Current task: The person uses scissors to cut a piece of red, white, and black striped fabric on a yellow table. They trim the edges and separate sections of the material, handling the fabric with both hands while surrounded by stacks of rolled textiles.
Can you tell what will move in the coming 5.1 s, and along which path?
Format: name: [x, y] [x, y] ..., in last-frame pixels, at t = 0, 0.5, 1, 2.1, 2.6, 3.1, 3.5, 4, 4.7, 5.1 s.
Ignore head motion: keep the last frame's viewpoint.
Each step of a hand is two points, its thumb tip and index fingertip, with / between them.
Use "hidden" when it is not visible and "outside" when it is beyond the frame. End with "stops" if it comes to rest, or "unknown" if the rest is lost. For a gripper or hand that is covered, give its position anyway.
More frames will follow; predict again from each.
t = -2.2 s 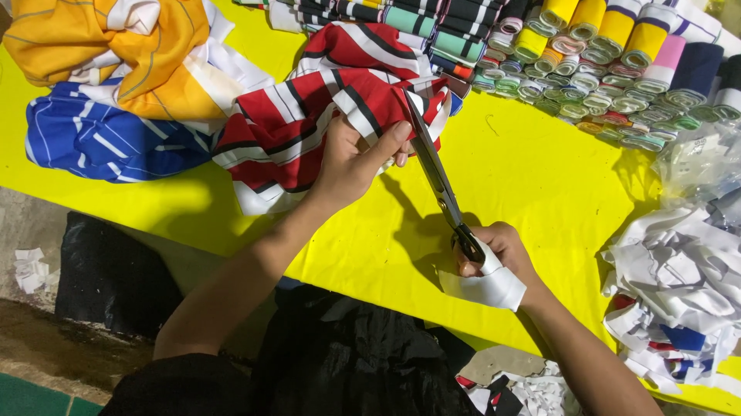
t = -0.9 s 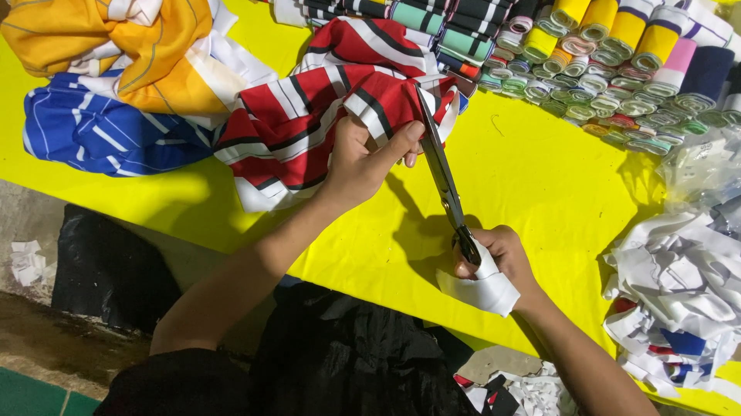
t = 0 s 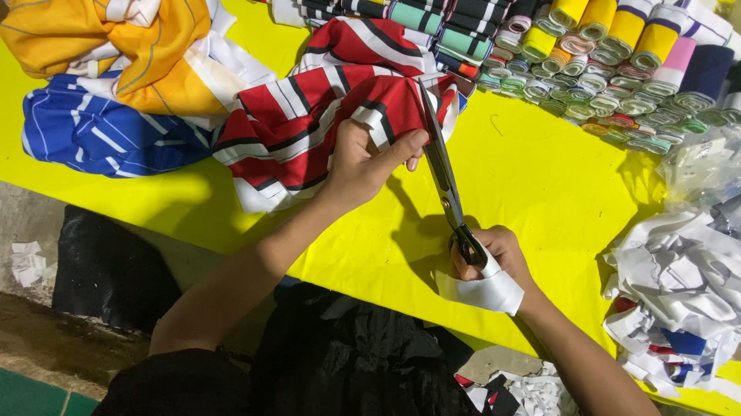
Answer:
left hand: [418, 137]/[414, 150] [422, 143]/[416, 153] [425, 145]/[419, 155] [416, 132]/[405, 115] [417, 134]/[405, 115] [422, 136]/[409, 118] [425, 138]/[410, 117] [426, 140]/[411, 117] [405, 124]/[399, 104] [414, 139]/[402, 108]

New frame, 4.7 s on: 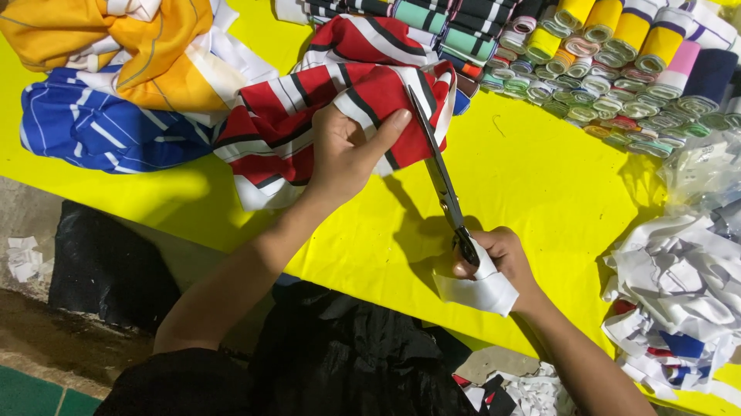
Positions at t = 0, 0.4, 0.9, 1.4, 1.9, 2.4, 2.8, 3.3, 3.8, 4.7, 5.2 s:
large black-handled scissors: [446, 194] [450, 195] [450, 195] [448, 194] [451, 193] [444, 192] [468, 183] [466, 180] [461, 184] stops
left hand: [409, 122]/[404, 103] [418, 138]/[407, 107] [410, 144]/[395, 107] [415, 142]/[402, 110] [411, 141]/[401, 101] [412, 118]/[408, 95] [453, 101]/[427, 107] [426, 85]/[422, 104] [430, 113]/[424, 79] [444, 133]/[432, 94] [442, 135]/[430, 90]
right hand: [449, 262]/[466, 275] [458, 278]/[463, 277] [459, 272]/[465, 274] [455, 257]/[465, 273] [458, 266]/[467, 274] [443, 275]/[451, 269] [459, 271]/[473, 266] [471, 268]/[472, 264] [480, 279]/[468, 267] [475, 275]/[467, 265] [459, 261]/[465, 264]

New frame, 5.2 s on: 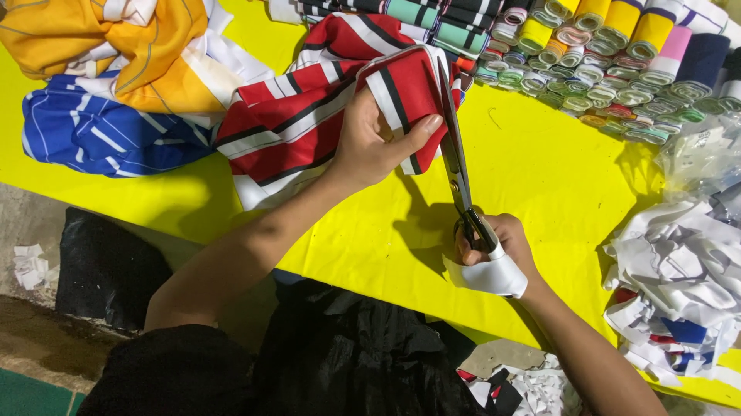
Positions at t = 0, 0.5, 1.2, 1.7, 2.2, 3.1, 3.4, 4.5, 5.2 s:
large black-handled scissors: [459, 178] [458, 177] [460, 174] [461, 175] [457, 175] [458, 175] [457, 175] [496, 155] [487, 167]
red, white and black striped fabric: [337, 101] [336, 100] [338, 100] [338, 100] [335, 100] [343, 99] [339, 99] [363, 91] [369, 89]
left hand: [435, 128]/[422, 84] [442, 133]/[426, 88] [439, 140]/[427, 87] [444, 147]/[433, 90] [416, 93]/[414, 108] [424, 99]/[418, 77] [427, 105]/[419, 84] [495, 86]/[469, 99] [482, 92]/[438, 106]
right hand: [457, 254]/[464, 256] [454, 241]/[463, 258] [458, 246]/[466, 257] [454, 245]/[471, 258] [458, 256]/[464, 258] [462, 261]/[467, 257] [473, 269]/[466, 260] [492, 244]/[490, 243] [503, 258]/[487, 248]

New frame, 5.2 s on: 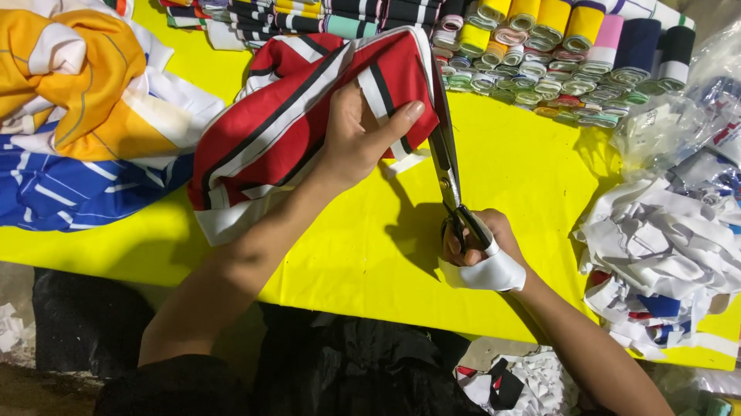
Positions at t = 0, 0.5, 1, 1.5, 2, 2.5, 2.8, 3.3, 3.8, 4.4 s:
large black-handled scissors: [448, 173] [445, 170] [446, 170] [446, 172] [446, 169] [441, 158] [440, 157] [439, 159] [443, 165] [449, 167]
left hand: [423, 108]/[383, 126] [424, 110]/[390, 131] [425, 112]/[387, 133] [422, 123]/[400, 119] [419, 129]/[409, 105] [420, 106]/[389, 123] [422, 107]/[387, 129] [422, 110]/[391, 129] [425, 134]/[400, 126] [406, 113]/[411, 107]
right hand: [473, 263]/[460, 252] [459, 257]/[455, 255] [464, 259]/[456, 253] [464, 258]/[454, 253] [460, 249]/[453, 251] [462, 236]/[459, 231] [455, 237]/[458, 234] [441, 227]/[446, 240] [467, 245]/[458, 242] [457, 234]/[464, 244]

